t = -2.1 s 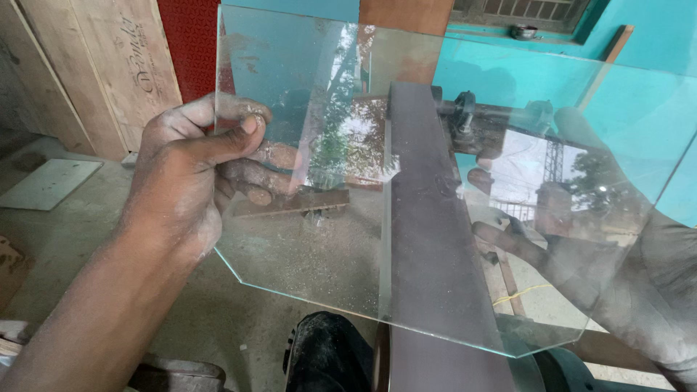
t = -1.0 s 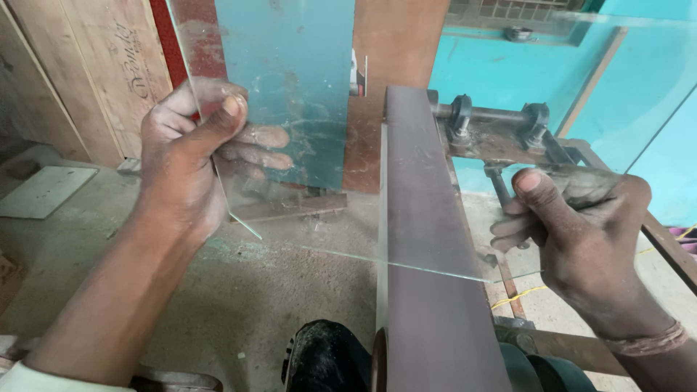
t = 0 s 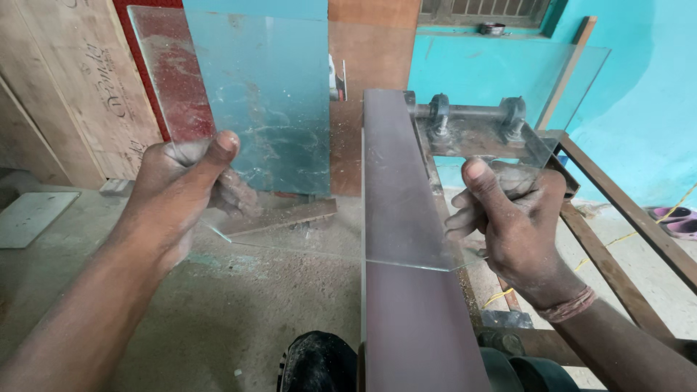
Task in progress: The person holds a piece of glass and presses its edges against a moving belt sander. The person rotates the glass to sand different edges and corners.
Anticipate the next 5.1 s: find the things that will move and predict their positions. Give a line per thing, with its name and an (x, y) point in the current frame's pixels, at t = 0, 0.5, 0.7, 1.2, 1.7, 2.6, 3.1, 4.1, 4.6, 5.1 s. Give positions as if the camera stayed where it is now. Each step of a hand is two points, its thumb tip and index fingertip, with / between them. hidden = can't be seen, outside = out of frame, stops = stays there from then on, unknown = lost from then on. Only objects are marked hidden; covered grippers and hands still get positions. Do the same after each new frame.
clear glass pane with cut corners: (359, 144) (363, 147) (360, 154) (355, 151) (349, 149) (341, 147) (342, 144) (338, 140) stops
left hand: (230, 139)/(232, 180) (242, 132)/(237, 171) (237, 135)/(236, 178) (237, 133)/(230, 178) (234, 131)/(228, 174) (226, 128)/(223, 175) (223, 131)/(219, 177) (218, 134)/(227, 166) (218, 133)/(227, 166) (217, 137)/(205, 144)
right hand: (475, 164)/(462, 202) (502, 155)/(470, 186) (496, 157)/(467, 198) (486, 147)/(461, 192) (482, 148)/(460, 189) (477, 147)/(458, 200) (475, 147)/(458, 196) (469, 144)/(454, 199) stops

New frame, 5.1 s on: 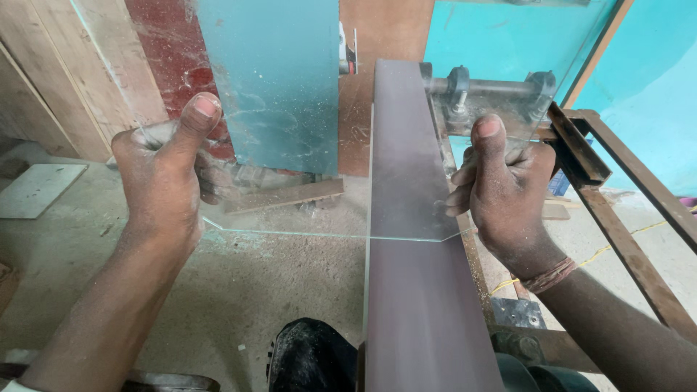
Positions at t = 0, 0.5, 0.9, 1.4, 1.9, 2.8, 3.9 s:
left hand: (203, 112)/(195, 120) (205, 108)/(207, 145) (199, 107)/(198, 146) (198, 108)/(200, 153) (195, 109)/(194, 143) (196, 101)/(165, 98) (182, 109)/(147, 106)
right hand: (485, 122)/(467, 182) (487, 121)/(467, 175) (486, 123)/(467, 185) (492, 125)/(472, 176) (493, 125)/(472, 178) (508, 125)/(477, 172) (516, 128)/(487, 185)

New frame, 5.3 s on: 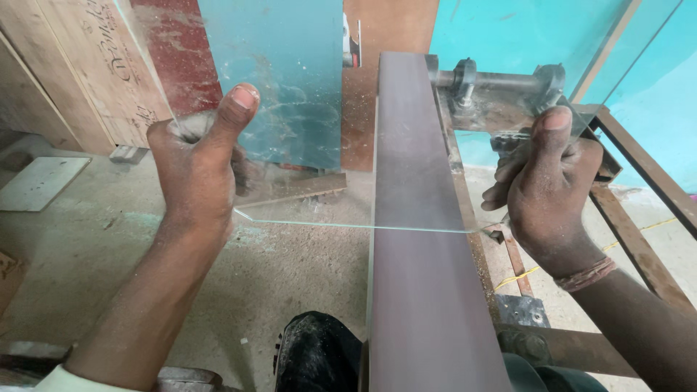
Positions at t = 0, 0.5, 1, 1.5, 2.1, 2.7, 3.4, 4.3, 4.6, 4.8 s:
clear glass pane with cut corners: (381, 107) (390, 107) (391, 107) (395, 111) (404, 109) (411, 111) (427, 113) (445, 118) (451, 120) (455, 120)
left hand: (242, 101)/(228, 114) (250, 101)/(227, 168) (251, 102)/(233, 166) (257, 105)/(241, 162) (265, 99)/(247, 165) (270, 101)/(251, 167) (292, 104)/(260, 170) (310, 110)/(276, 177) (316, 112)/(284, 177) (320, 112)/(288, 177)
right hand: (558, 112)/(518, 178) (567, 121)/(520, 175) (569, 118)/(530, 176) (572, 119)/(534, 178) (581, 122)/(540, 144) (584, 124)/(540, 128) (601, 121)/(552, 155) (623, 130)/(569, 178) (628, 134)/(580, 184) (630, 137)/(579, 181)

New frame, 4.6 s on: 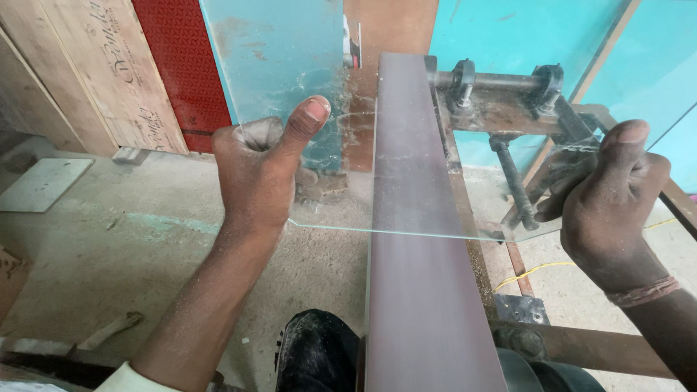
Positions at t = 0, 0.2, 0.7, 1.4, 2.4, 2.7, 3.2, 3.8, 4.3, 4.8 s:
clear glass pane with cut corners: (449, 118) (452, 118) (461, 122) (471, 124) (494, 128) (501, 130) (516, 132) (525, 133) (537, 133) (550, 133)
left hand: (315, 110)/(284, 174) (319, 110)/(288, 175) (326, 115)/(298, 171) (334, 119)/(300, 176) (365, 119)/(348, 160) (370, 127)/(331, 184) (389, 126)/(346, 185) (395, 126)/(358, 185) (410, 129)/(366, 187) (428, 127)/(391, 186)
right hand: (623, 132)/(577, 182) (624, 135)/(575, 179) (636, 142)/(594, 192) (645, 141)/(597, 203) (665, 155)/(608, 209) (674, 152)/(612, 210) (664, 156)/(627, 191) (661, 160)/(650, 174) outside/(655, 187) outside/(662, 195)

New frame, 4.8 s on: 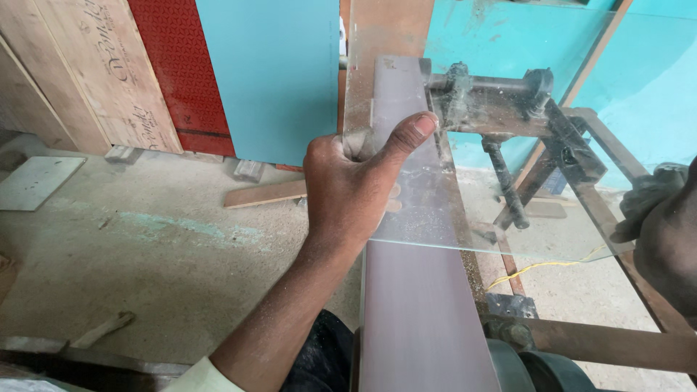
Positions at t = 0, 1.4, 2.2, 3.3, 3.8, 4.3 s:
right hand: (695, 167)/(645, 194) (696, 160)/(643, 193) outside/(651, 193) outside/(648, 191) outside/(646, 192) outside/(649, 195)

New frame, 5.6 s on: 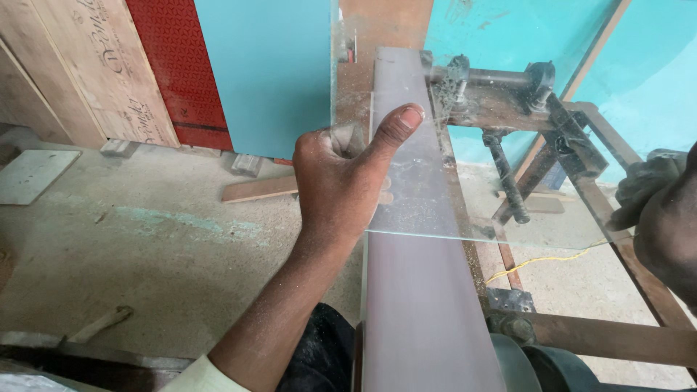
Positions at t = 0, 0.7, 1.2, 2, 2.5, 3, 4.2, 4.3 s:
clear glass pane with cut corners: (528, 120) (497, 112) (427, 107) (348, 100) (351, 91) (362, 82) (400, 61) (399, 61)
left hand: (411, 116)/(373, 171) (364, 108)/(329, 169) (287, 95)/(266, 166) (206, 76)/(197, 129) (205, 56)/(210, 117) (220, 1)/(206, 83) outside outside
right hand: outside/(645, 185) (679, 137)/(620, 178) (610, 113)/(539, 146) (529, 100)/(490, 156) (532, 106)/(491, 165) (538, 112)/(487, 176) (513, 135)/(481, 182) (512, 136)/(480, 183)

